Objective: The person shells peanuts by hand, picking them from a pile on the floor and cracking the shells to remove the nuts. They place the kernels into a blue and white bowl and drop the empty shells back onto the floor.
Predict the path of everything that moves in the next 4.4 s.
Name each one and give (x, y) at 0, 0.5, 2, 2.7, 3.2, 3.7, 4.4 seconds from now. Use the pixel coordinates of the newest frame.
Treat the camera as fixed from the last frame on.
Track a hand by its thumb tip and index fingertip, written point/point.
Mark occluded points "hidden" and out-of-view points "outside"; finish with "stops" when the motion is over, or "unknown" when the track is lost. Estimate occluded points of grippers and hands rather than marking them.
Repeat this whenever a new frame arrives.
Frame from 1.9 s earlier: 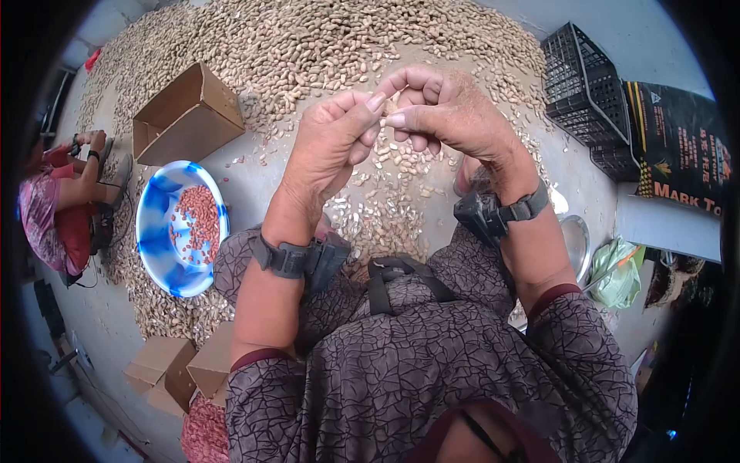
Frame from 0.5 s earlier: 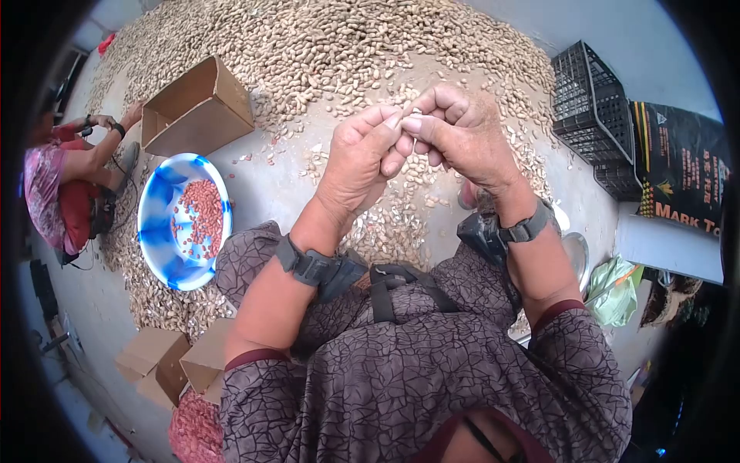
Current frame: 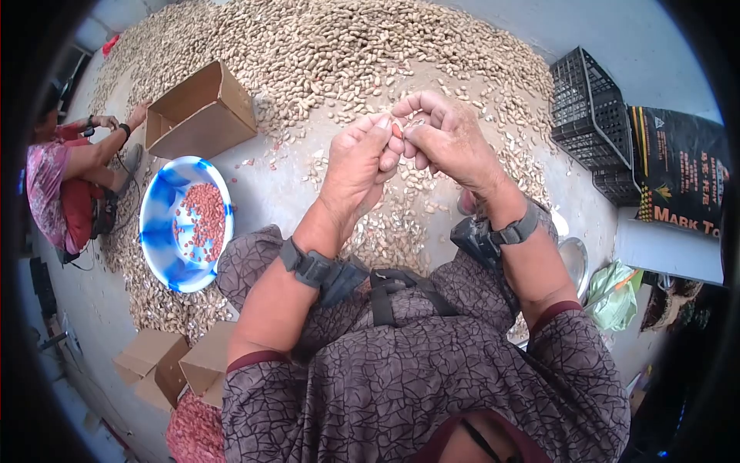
left hand: (387, 118)/(399, 128) (394, 138)/(411, 129) (225, 86)/(238, 85) (432, 210)/(429, 211) (413, 232)/(415, 218) (403, 223)/(405, 207) (396, 222)/(401, 203)
right hand: (411, 130)/(404, 130) (411, 141)/(403, 135) (447, 190)/(449, 182) (413, 181)/(419, 178) (426, 174)/(423, 175) (420, 177)/(423, 171) (417, 178)/(420, 179)

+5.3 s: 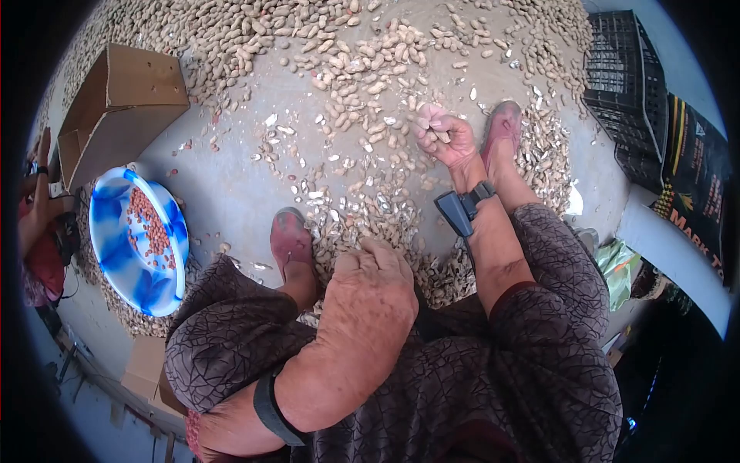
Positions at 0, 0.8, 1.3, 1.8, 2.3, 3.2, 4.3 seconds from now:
handful of peanut pods: (437, 134) (427, 133) (417, 131) hidden hidden hidden hidden
peanut pod: hidden hidden hidden (379, 245) (541, 350) outside (568, 424)
left hand: (376, 288)/(383, 249) (376, 288)/(382, 252) (351, 221)/(354, 151) (361, 265)/(386, 232) (512, 377)/(577, 285) outside/(599, 447) (559, 421)/(661, 263)
right hand: (439, 122)/(426, 116) (404, 143)/(408, 141) (394, 104)/(391, 105) (412, 250)/(417, 258) (538, 423)/(500, 324) outside (657, 427)/(588, 410)

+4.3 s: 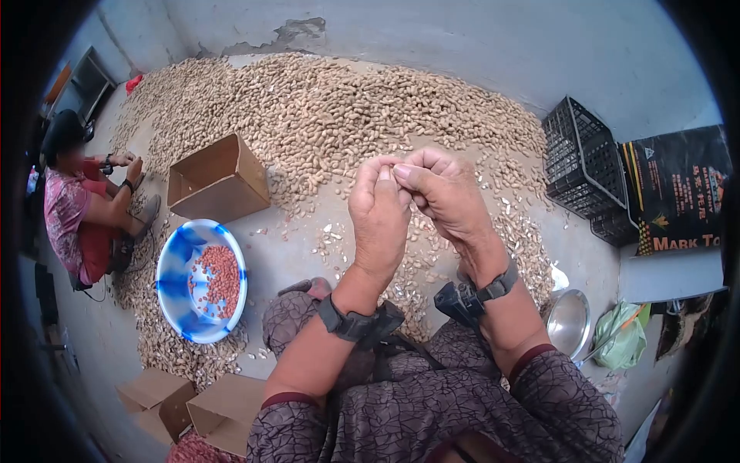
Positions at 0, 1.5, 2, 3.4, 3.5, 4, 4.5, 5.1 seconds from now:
peanut pod: (392, 170) (391, 199) hidden hidden hidden hidden hidden hidden
left hand: (388, 167)/(402, 165) (396, 209)/(415, 205) (396, 229)/(423, 219) (386, 193)/(390, 191) (389, 200)/(393, 198) (389, 204)/(397, 201) (393, 196)/(398, 197) (387, 195)/(392, 209)
right hand: (403, 168)/(400, 175) (410, 195)/(401, 195) (423, 225)/(430, 236) (405, 200)/(398, 192) (409, 194)/(403, 187) (405, 202)/(402, 201) (409, 194)/(409, 203) (401, 197)/(407, 208)

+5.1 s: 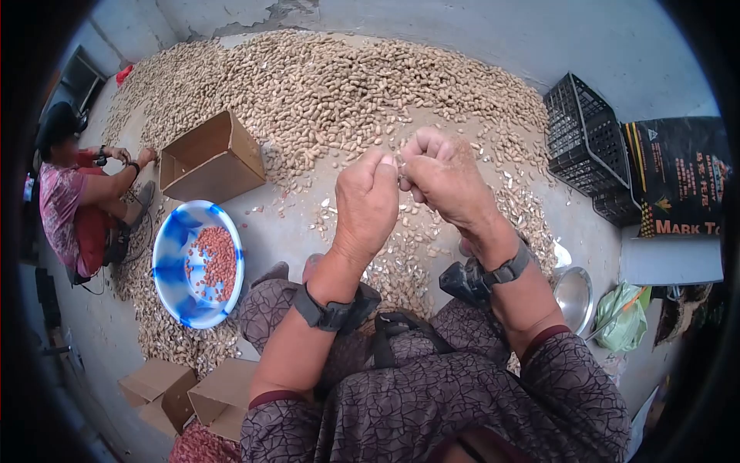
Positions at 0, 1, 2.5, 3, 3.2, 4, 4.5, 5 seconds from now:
peanut pod: (399, 163) (376, 174) hidden hidden hidden hidden hidden hidden
peanut pod: hidden hidden (382, 155) (395, 174) (396, 173) (404, 193) (396, 164) (381, 169)
left hand: (388, 159)/(394, 175) (373, 177)/(380, 178) (365, 158)/(371, 150) (386, 173)/(397, 164) (391, 180)/(402, 163) (414, 196)/(429, 167) (400, 184)/(419, 153) (390, 173)/(398, 146)
right hand: (404, 160)/(411, 173) (392, 171)/(393, 172) (406, 139)/(400, 169) (408, 167)/(406, 161) (405, 164)/(407, 154) (404, 177)/(383, 179) (402, 157)/(392, 175) (391, 156)/(389, 168)

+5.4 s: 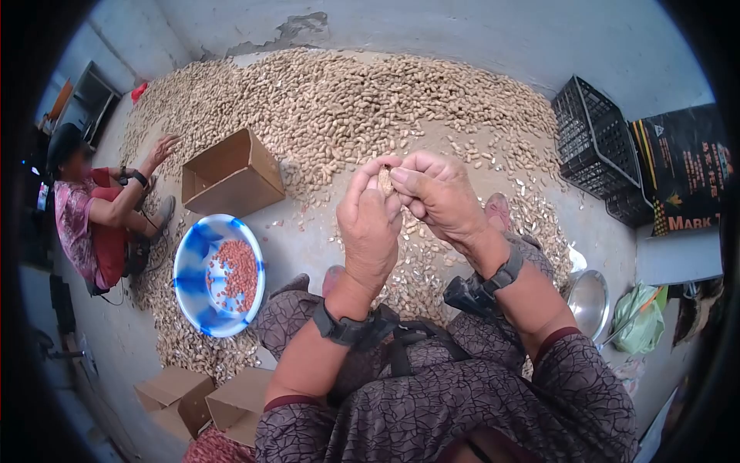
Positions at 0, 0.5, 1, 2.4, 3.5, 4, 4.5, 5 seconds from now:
peanut pod: (385, 182) (380, 182) (397, 174) (389, 180) (387, 188) (385, 190) (384, 204) hidden
left hand: (375, 181)/(387, 160) (369, 174)/(393, 153) (391, 171)/(395, 177) (376, 172)/(392, 175) (373, 191)/(390, 175) (372, 190)/(390, 176) (375, 204)/(383, 184) (352, 187)/(368, 193)
right hand: (397, 171)/(397, 183) (406, 165)/(401, 181) (403, 164)/(404, 177) (399, 167)/(393, 177) (404, 167)/(398, 180) (403, 174)/(400, 181) (401, 186)/(406, 192) (399, 212)/(424, 232)

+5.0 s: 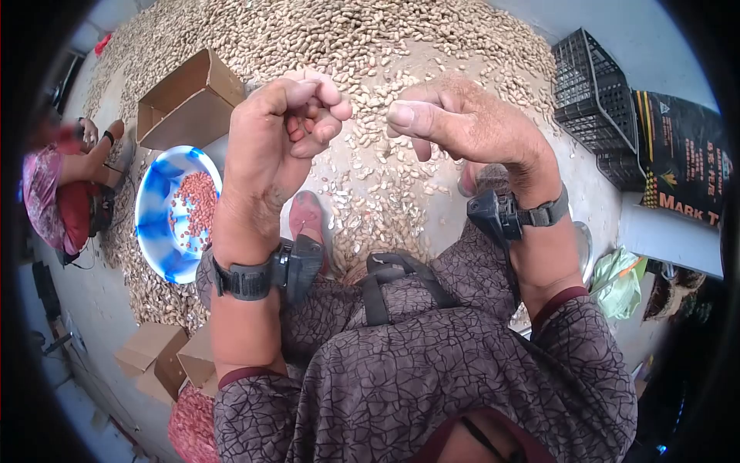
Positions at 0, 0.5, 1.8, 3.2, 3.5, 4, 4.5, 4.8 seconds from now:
peanut pod: hidden hidden (410, 93) hidden hidden (419, 58) (422, 52) (413, 51)
left hand: (319, 82)/(340, 89) (435, 135)/(438, 127) (401, 86)/(428, 82) (401, 52)/(442, 108) (394, 43)/(439, 93) (409, 53)/(436, 57) (416, 57)/(439, 61) (406, 47)/(432, 54)
right hand: (385, 110)/(414, 146) (407, 52)/(387, 101) (398, 108)/(389, 90) (420, 72)/(399, 80) (422, 61)/(405, 67) (433, 60)/(430, 66) (432, 50)/(431, 73) (425, 56)/(421, 81)

